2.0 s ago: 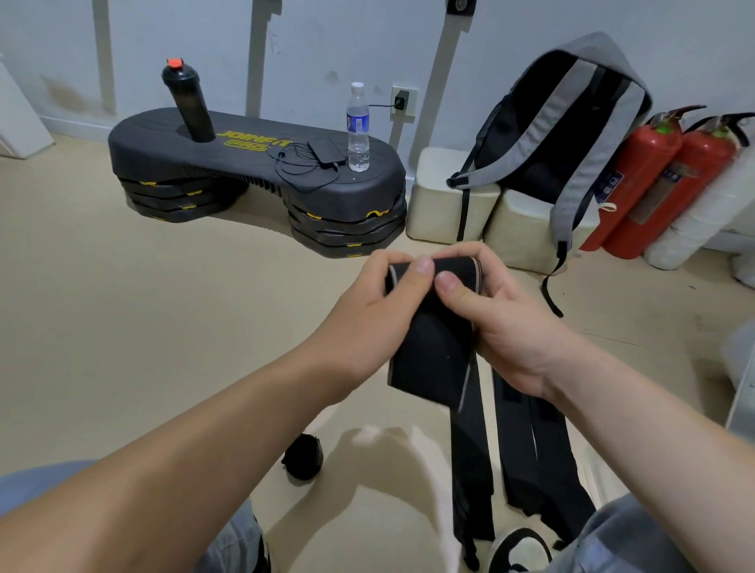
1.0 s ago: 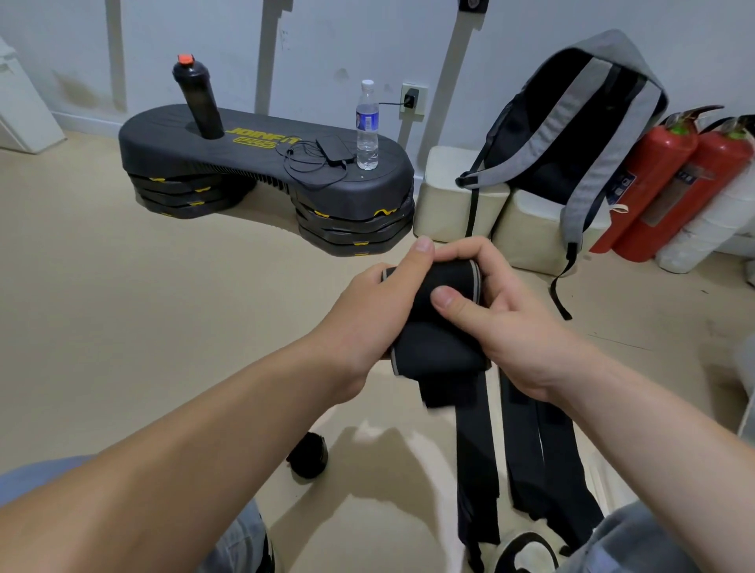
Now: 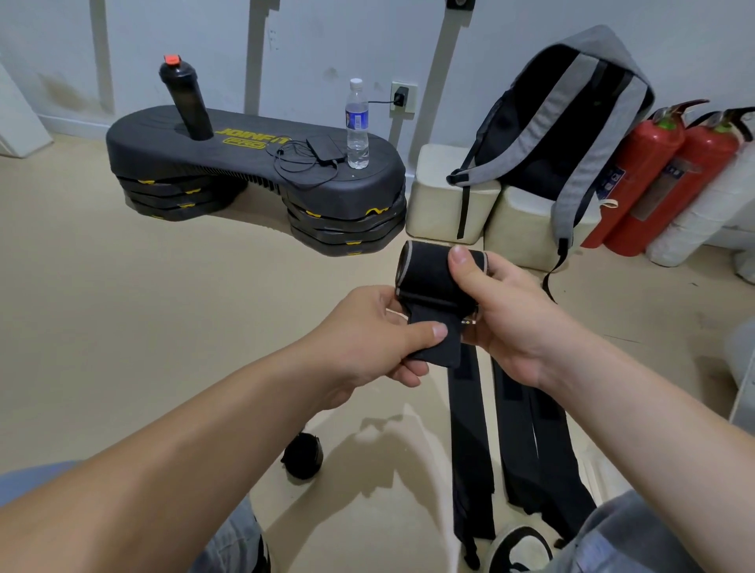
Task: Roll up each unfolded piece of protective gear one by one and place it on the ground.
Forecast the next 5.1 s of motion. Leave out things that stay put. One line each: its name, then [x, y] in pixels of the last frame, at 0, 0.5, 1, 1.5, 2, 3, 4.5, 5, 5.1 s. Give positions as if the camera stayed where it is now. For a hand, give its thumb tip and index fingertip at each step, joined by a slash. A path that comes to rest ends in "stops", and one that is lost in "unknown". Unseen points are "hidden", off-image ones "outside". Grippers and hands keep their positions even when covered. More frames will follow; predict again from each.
black wrist wrap with grey edging: [434, 289] [426, 294] [416, 302] [431, 310] [429, 306] [449, 342] [323, 417] stops
left hand: [436, 328]/[426, 322] [415, 318]/[430, 313] [418, 277]/[418, 290] [445, 337]/[442, 278] [447, 344]/[432, 305] [450, 329]/[443, 321] [323, 423]/[322, 404] [416, 419]/[416, 418] [441, 438]/[439, 437]
right hand: [449, 249]/[436, 264] [425, 292]/[443, 268] [418, 340]/[422, 283] [435, 277]/[403, 298] [433, 322]/[432, 291] [453, 333]/[450, 308] [363, 415]/[364, 427] [438, 425]/[435, 441] [467, 434]/[465, 452]

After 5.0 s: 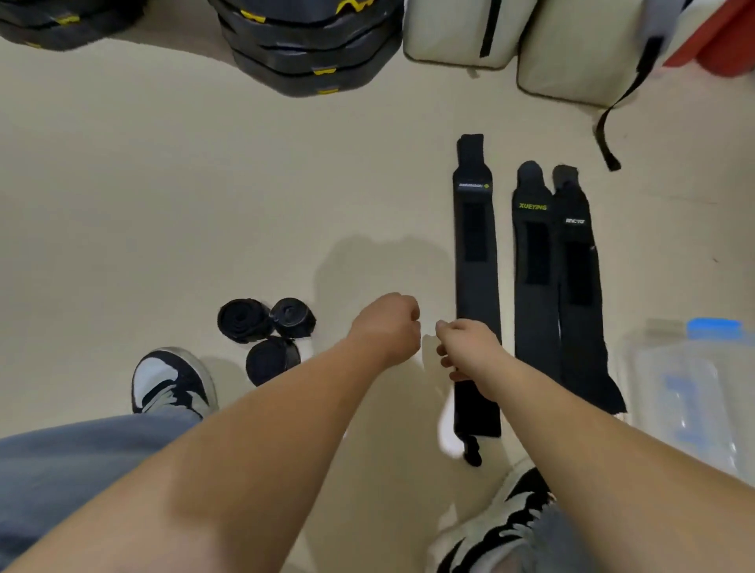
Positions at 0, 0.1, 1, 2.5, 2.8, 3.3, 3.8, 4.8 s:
black wrist wrap with white and yellow label: [477, 284] [477, 284] [464, 293] [451, 232] [507, 168] [458, 184] [423, 223] [427, 268]
left hand: [412, 318]/[413, 316] [444, 340]/[442, 337] [454, 353]/[459, 357] [380, 63]/[336, 122] [402, 108]/[452, 74] [376, 70]/outside [377, 61]/[446, 13] [430, 48]/[464, 109]
right hand: [442, 325]/[437, 343] [479, 334]/[474, 353] [482, 360]/[476, 376] [513, 125]/[472, 140] [572, 59]/[522, 57] [485, 32]/[475, 28] [493, 80]/outside outside/[484, 15]

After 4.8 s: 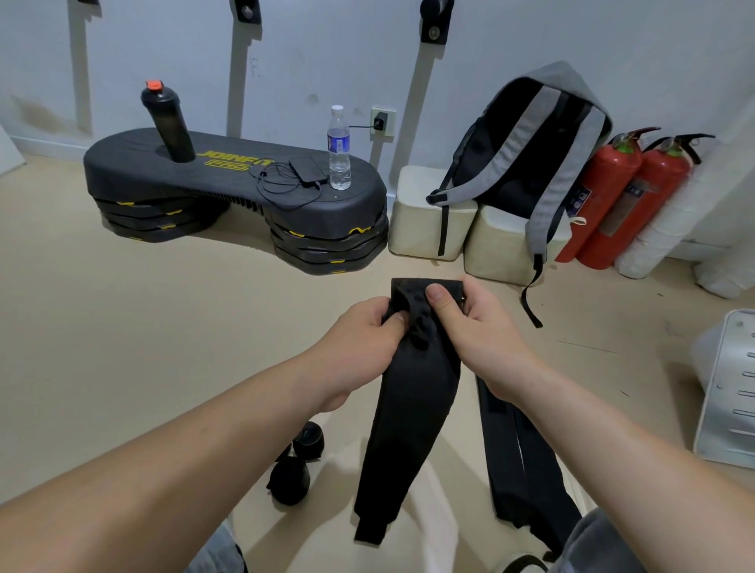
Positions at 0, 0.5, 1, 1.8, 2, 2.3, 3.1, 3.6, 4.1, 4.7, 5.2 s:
black wrist wrap with white and yellow label: [413, 390] [416, 377] [416, 392] [406, 394] [401, 395] [402, 398] [412, 379] [421, 385] [411, 372] [427, 374] [428, 377]
left hand: [411, 307]/[424, 323] [414, 312]/[412, 318] [400, 317]/[416, 278] [401, 304]/[407, 284] [401, 305]/[408, 286] [402, 300]/[410, 283] [405, 298]/[419, 284] [401, 296]/[398, 269] [407, 305]/[406, 281] [390, 304]/[394, 294] [409, 315]/[419, 313]
right hand: [430, 284]/[427, 297] [430, 291]/[425, 298] [430, 291]/[422, 302] [417, 288]/[400, 310] [405, 311]/[406, 314] [424, 306]/[412, 306] [430, 305]/[416, 284] [431, 290]/[409, 292] [428, 313]/[420, 302] [443, 305]/[434, 296] [437, 306]/[432, 298]

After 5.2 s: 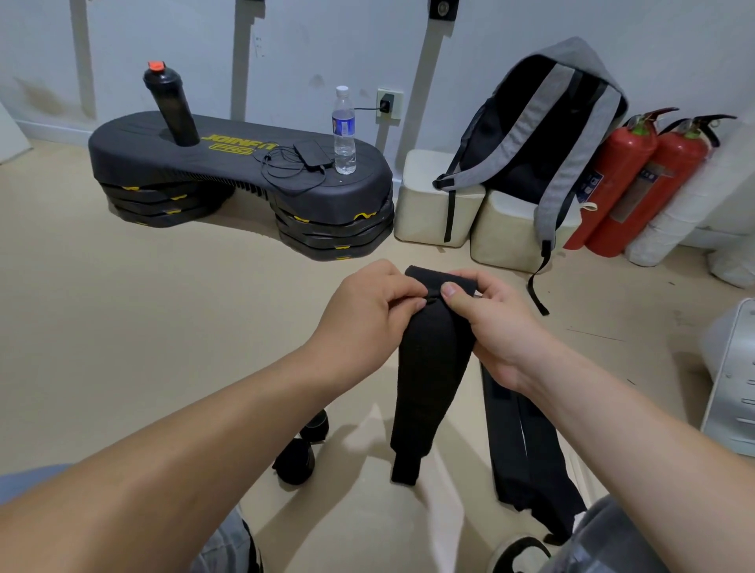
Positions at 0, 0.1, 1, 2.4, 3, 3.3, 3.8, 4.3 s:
left hand: [413, 298]/[423, 296] [414, 301]/[424, 300] [421, 303]/[427, 278] [410, 302]/[424, 292] [407, 271]/[433, 301] [413, 280]/[418, 286] [421, 314]/[424, 284] [411, 273]/[409, 280]
right hand: [442, 290]/[437, 281] [442, 291]/[438, 282] [432, 306]/[432, 280] [440, 305]/[426, 290] [438, 308]/[431, 293] [430, 306]/[431, 272] [437, 282]/[428, 284] [428, 274]/[422, 278]

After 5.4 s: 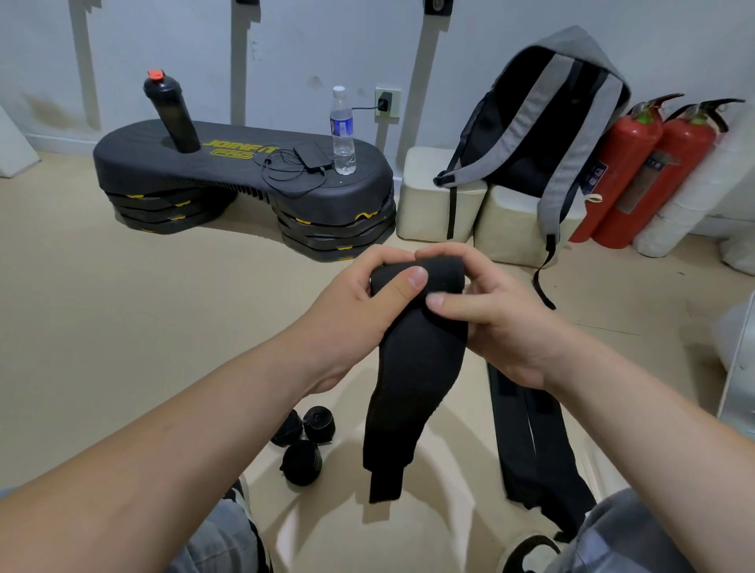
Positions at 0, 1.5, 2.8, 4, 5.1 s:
black wrist wrap with white and yellow label: [419, 348] [416, 336] [422, 339] [416, 316] [414, 317]
left hand: [421, 272]/[423, 270] [428, 289]/[424, 261] [431, 282]/[415, 273] [422, 277]/[411, 248] [424, 283]/[410, 263]
right hand: [423, 302]/[413, 261] [427, 252]/[388, 285] [444, 249]/[409, 253] [430, 266]/[413, 254] [428, 318]/[411, 266]

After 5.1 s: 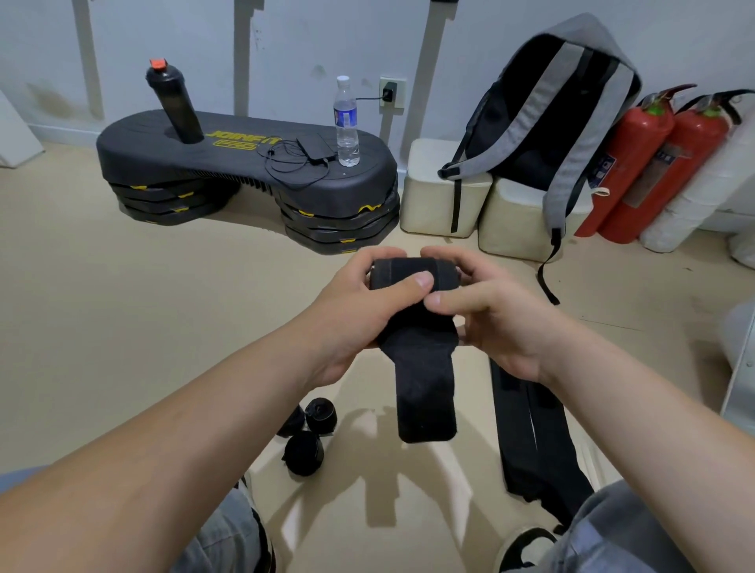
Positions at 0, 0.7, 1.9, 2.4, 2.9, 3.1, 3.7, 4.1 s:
black wrist wrap with white and yellow label: [416, 310] [422, 298] [420, 291] [435, 310] [442, 353] [432, 391] [394, 404] [387, 452]
left hand: [426, 276]/[413, 256] [428, 320]/[423, 252] [430, 279]/[405, 256] [443, 351]/[440, 299] [444, 407]/[434, 346] [424, 442]/[419, 381] [379, 456]/[391, 387] [393, 476]/[371, 450]
right hand: [431, 311]/[414, 259] [427, 277]/[412, 268] [428, 271]/[405, 288] [447, 336]/[420, 307] [432, 398]/[437, 340] [417, 429]/[429, 385] [397, 459]/[398, 387] [398, 453]/[405, 405]

